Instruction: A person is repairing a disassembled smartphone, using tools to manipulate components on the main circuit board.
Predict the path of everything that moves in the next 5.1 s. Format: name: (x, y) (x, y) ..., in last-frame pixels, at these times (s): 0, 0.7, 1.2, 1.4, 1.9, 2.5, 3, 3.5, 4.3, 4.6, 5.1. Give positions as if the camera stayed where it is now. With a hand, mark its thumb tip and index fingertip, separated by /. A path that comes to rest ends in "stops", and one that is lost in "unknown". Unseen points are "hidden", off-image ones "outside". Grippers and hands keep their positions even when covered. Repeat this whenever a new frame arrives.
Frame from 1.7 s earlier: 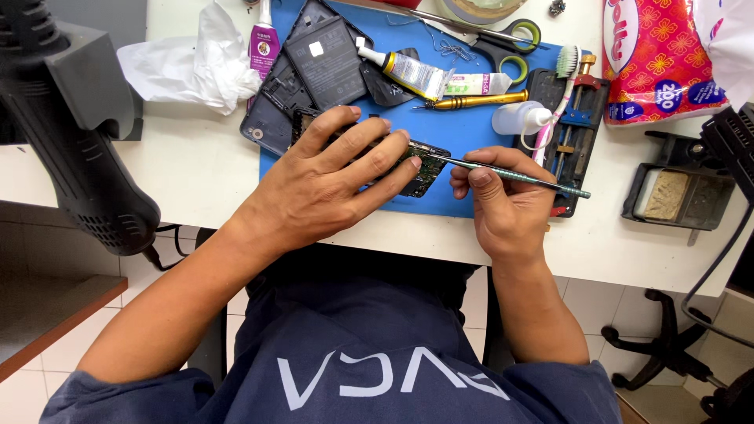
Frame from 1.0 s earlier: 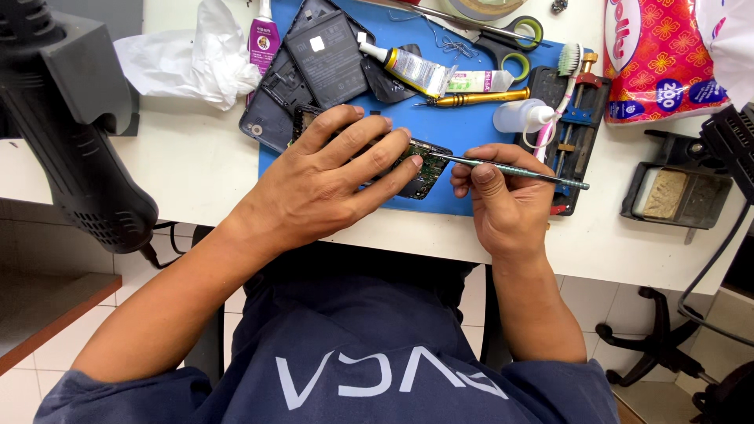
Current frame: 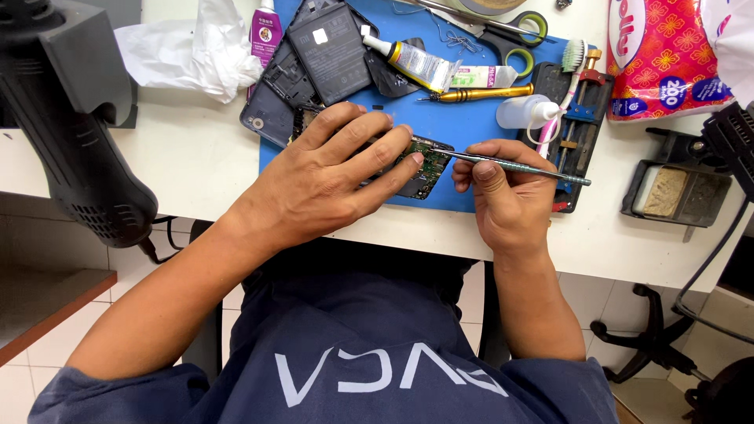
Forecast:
opened smartphone with green circuit board: (372, 152) (371, 157) (369, 157) (369, 158) (367, 159) (367, 160) (368, 162) (367, 163) (365, 173) (367, 166) (395, 152)
blue-green metal tweezers: (509, 165) (509, 168) (510, 168) (509, 169) (506, 167) (503, 166) (507, 167) (506, 167) (505, 170) (523, 170) (554, 192)
left hand: (395, 158)/(413, 158) (390, 163)/(423, 149) (383, 166)/(416, 147) (382, 164)/(415, 147) (381, 166)/(415, 148) (384, 174)/(412, 146) (385, 179)/(415, 149) (385, 179)/(413, 150) (389, 203)/(413, 163) (390, 201)/(412, 158) (409, 193)/(427, 148)
right hand: (480, 164)/(474, 152) (477, 168)/(474, 156) (477, 168)/(474, 154) (475, 167)/(472, 152) (473, 164)/(469, 152) (471, 163)/(466, 153) (470, 164)/(465, 155) (469, 165)/(465, 157) (464, 164)/(461, 156) (485, 161)/(482, 147) (506, 178)/(511, 162)

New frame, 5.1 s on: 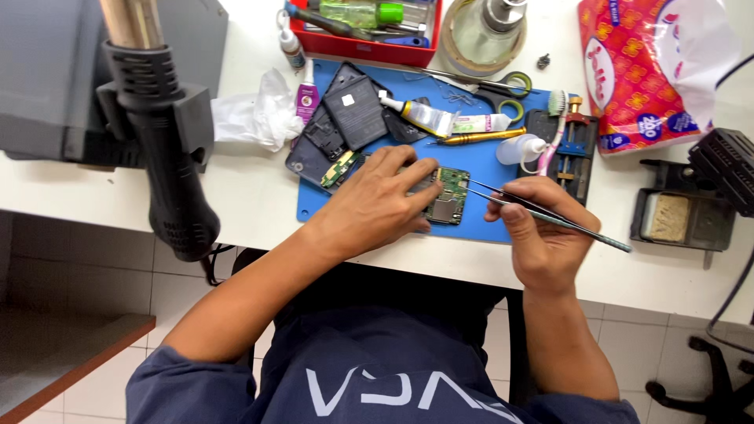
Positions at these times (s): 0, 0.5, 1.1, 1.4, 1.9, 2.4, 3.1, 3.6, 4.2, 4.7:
blue-green metal tweezers: (548, 216) (559, 226) (523, 216) (540, 214) (512, 212) (494, 182) (457, 133) (423, 104) (412, 104) (445, 122)
flat black phone battery: (356, 112) (356, 112) (356, 112) (356, 112) (356, 112) (359, 112) (354, 128) stops
left hand: (424, 226)/(437, 186) (401, 216)/(408, 161) (409, 213)/(418, 158) (391, 205)/(392, 174) (367, 153)/(350, 125) (366, 150)/(352, 95) (360, 167)/(344, 104) (362, 164)/(342, 102) (295, 133)/(299, 73) (319, 141)/(331, 106)
right hand: (503, 204)/(508, 192) (514, 210)/(525, 190) (476, 198)/(487, 184) (492, 202)/(501, 185) (477, 207)/(489, 190) (463, 174)/(472, 157) (433, 123)/(439, 118) (401, 97)/(407, 95) (393, 99)/(398, 100) (422, 111)/(423, 112)

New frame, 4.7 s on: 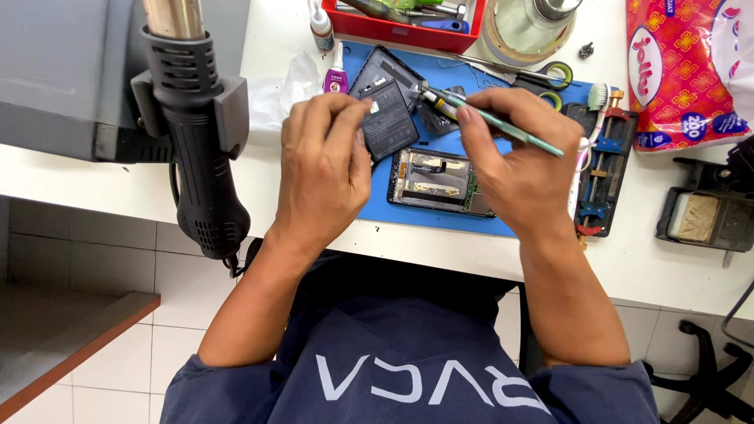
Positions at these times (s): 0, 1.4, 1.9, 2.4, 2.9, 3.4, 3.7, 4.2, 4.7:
blue-green metal tweezers: (490, 121) (425, 205) (417, 201) (436, 206) (536, 209) (528, 177) (517, 157) (469, 157) (441, 136)
tiny black phone component with flex connector: hidden hidden (366, 179) (374, 179) (416, 175) (416, 187) (429, 198) (431, 207) (429, 209)
left hand: (351, 136)/(366, 99) (340, 154)/(364, 125) (337, 153)/(354, 119) (357, 162)/(363, 128) (421, 179)/(421, 168) (418, 190)/(422, 186) (430, 200)/(433, 194) (435, 210)/(435, 204) (432, 212)/(436, 206)
right hand: (465, 109)/(466, 109) (406, 201)/(412, 192) (396, 198)/(399, 191) (417, 201)/(421, 195) (497, 199)/(510, 188) (524, 192)/(520, 175) (534, 188)/(516, 167) (496, 169)/(478, 155) (468, 144)/(455, 134)

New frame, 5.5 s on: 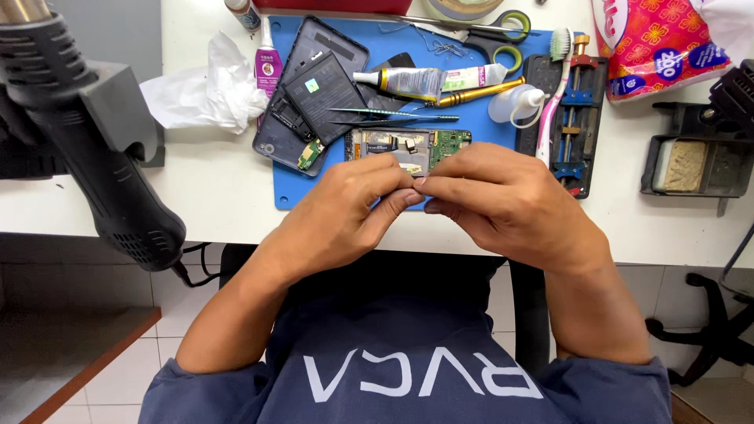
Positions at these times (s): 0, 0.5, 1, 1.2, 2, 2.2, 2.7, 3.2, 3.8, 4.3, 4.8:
tiny black phone component with flex connector: (418, 188) (444, 175) (471, 170) (471, 165) (463, 176) (461, 180) (465, 174) (470, 165) (468, 161) stops
left hand: (415, 194)/(412, 201) (420, 196)/(415, 186) (386, 185)/(392, 192) (377, 181)/(387, 193) (433, 190)/(444, 181) (435, 194)/(449, 181) (434, 198)/(450, 183) (431, 192)/(446, 180) (430, 202)/(418, 194) (422, 197)/(409, 190) (413, 191)/(404, 195)
right hand: (428, 198)/(418, 186) (451, 178)/(452, 174) (475, 171)/(475, 166) (480, 166)/(480, 165) (473, 179)/(471, 174) (471, 183)/(469, 178) (479, 176)/(474, 171) (477, 166)/(476, 162) (477, 162)/(475, 159) stops

